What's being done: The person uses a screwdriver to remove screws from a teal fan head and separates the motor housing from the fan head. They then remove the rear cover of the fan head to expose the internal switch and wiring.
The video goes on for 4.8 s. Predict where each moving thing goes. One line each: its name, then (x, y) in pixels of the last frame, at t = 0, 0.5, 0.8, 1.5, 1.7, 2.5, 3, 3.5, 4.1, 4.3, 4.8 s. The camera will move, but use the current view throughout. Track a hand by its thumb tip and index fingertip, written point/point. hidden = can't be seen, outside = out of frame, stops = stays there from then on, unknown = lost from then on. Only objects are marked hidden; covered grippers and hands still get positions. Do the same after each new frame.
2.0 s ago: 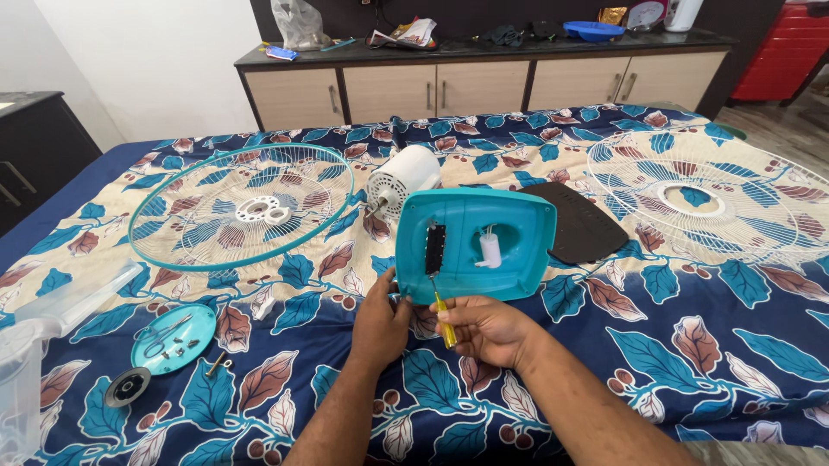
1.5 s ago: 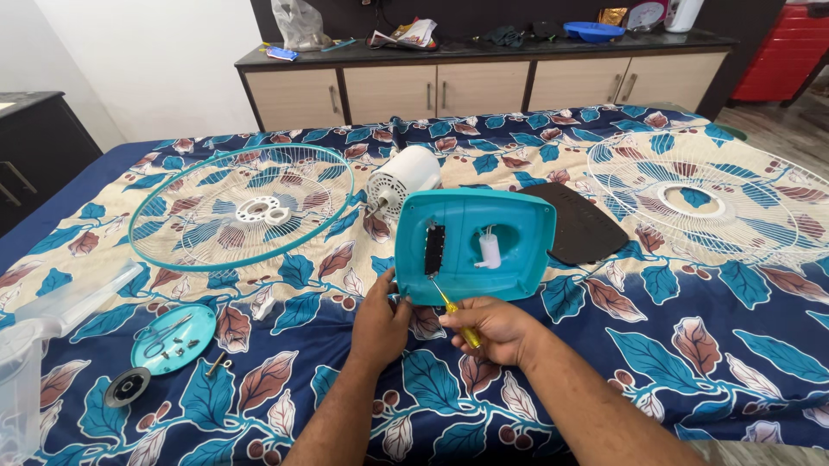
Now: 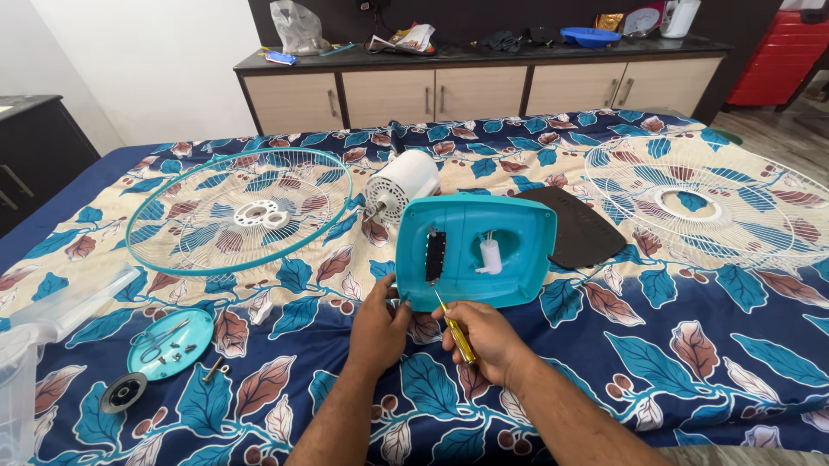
yellow-handled screwdriver: (455, 330) (447, 329) (448, 326) (452, 317) (453, 319) (443, 317) stops
left hand: (409, 301)/(397, 274) (416, 304)/(400, 277) (451, 367)/(395, 266) (460, 352)/(388, 265) (460, 353)/(387, 263) (455, 347)/(391, 261) (448, 343)/(388, 259) (455, 362)/(391, 264) stops

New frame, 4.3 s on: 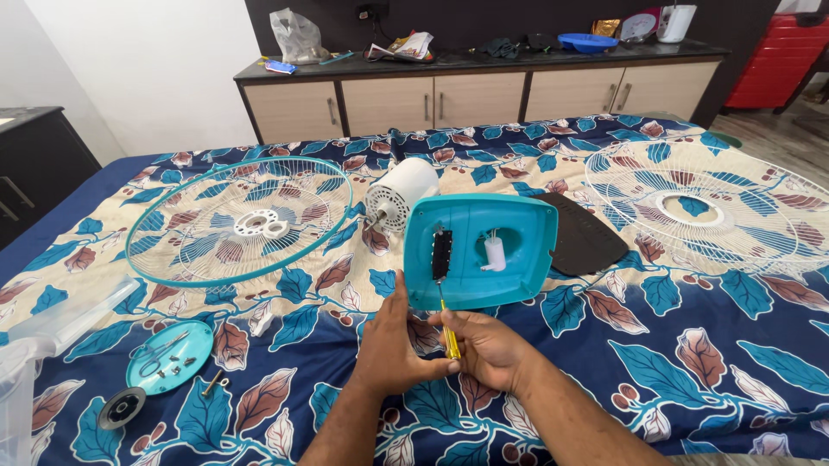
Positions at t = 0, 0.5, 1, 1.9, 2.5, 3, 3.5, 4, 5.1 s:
yellow-handled screwdriver: (448, 330) (446, 328) (447, 329) (448, 329) (444, 328) (448, 329) (451, 332) (555, 275) (530, 285)
teal fan body with white motor: (478, 250) (477, 249) (480, 251) (476, 250) (476, 248) (477, 249) (477, 249) (472, 251) (458, 252)
left hand: (459, 370)/(392, 272) (463, 372)/(392, 272) (461, 372)/(394, 273) (460, 370)/(391, 275) (459, 370)/(390, 275) (459, 370)/(391, 276) (457, 379)/(386, 274) (443, 333)/(385, 273) (418, 283)/(408, 293)
right hand: (447, 311)/(432, 321) (447, 314)/(435, 314) (446, 322)/(435, 317) (451, 313)/(432, 312) (444, 310)/(429, 314) (446, 309)/(431, 318) (448, 327)/(443, 326) (527, 278)/(554, 266) (517, 292)/(535, 283)

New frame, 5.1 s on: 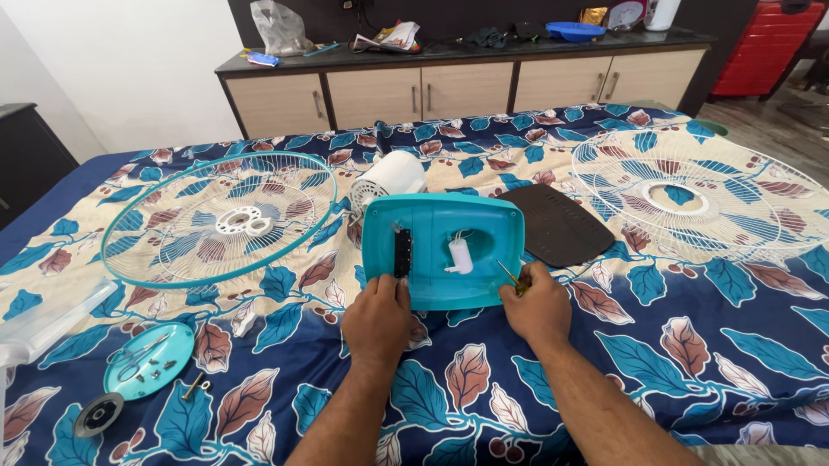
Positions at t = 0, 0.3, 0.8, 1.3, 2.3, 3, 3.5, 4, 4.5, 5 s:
yellow-handled screwdriver: (517, 281) (518, 284) (519, 283) (514, 288) (529, 287) (514, 299) (541, 279) (428, 315) (423, 310) (417, 312)
left hand: (403, 282)/(392, 293) (383, 287)/(378, 290) (246, 330)/(239, 329) (235, 339)/(226, 341) (315, 312)/(298, 300) (388, 326)/(356, 283) (380, 318)/(342, 280) (422, 344)/(416, 313) (414, 331)/(409, 309) (412, 329)/(402, 317)
right hand: (504, 288)/(522, 279) (502, 284)/(525, 271) (498, 285)/(530, 268) (487, 292)/(521, 265) (509, 280)/(533, 268) (502, 292)/(516, 279) (530, 277)/(535, 262) (417, 317)/(420, 307) (454, 299)/(481, 297) (468, 282)/(494, 260)

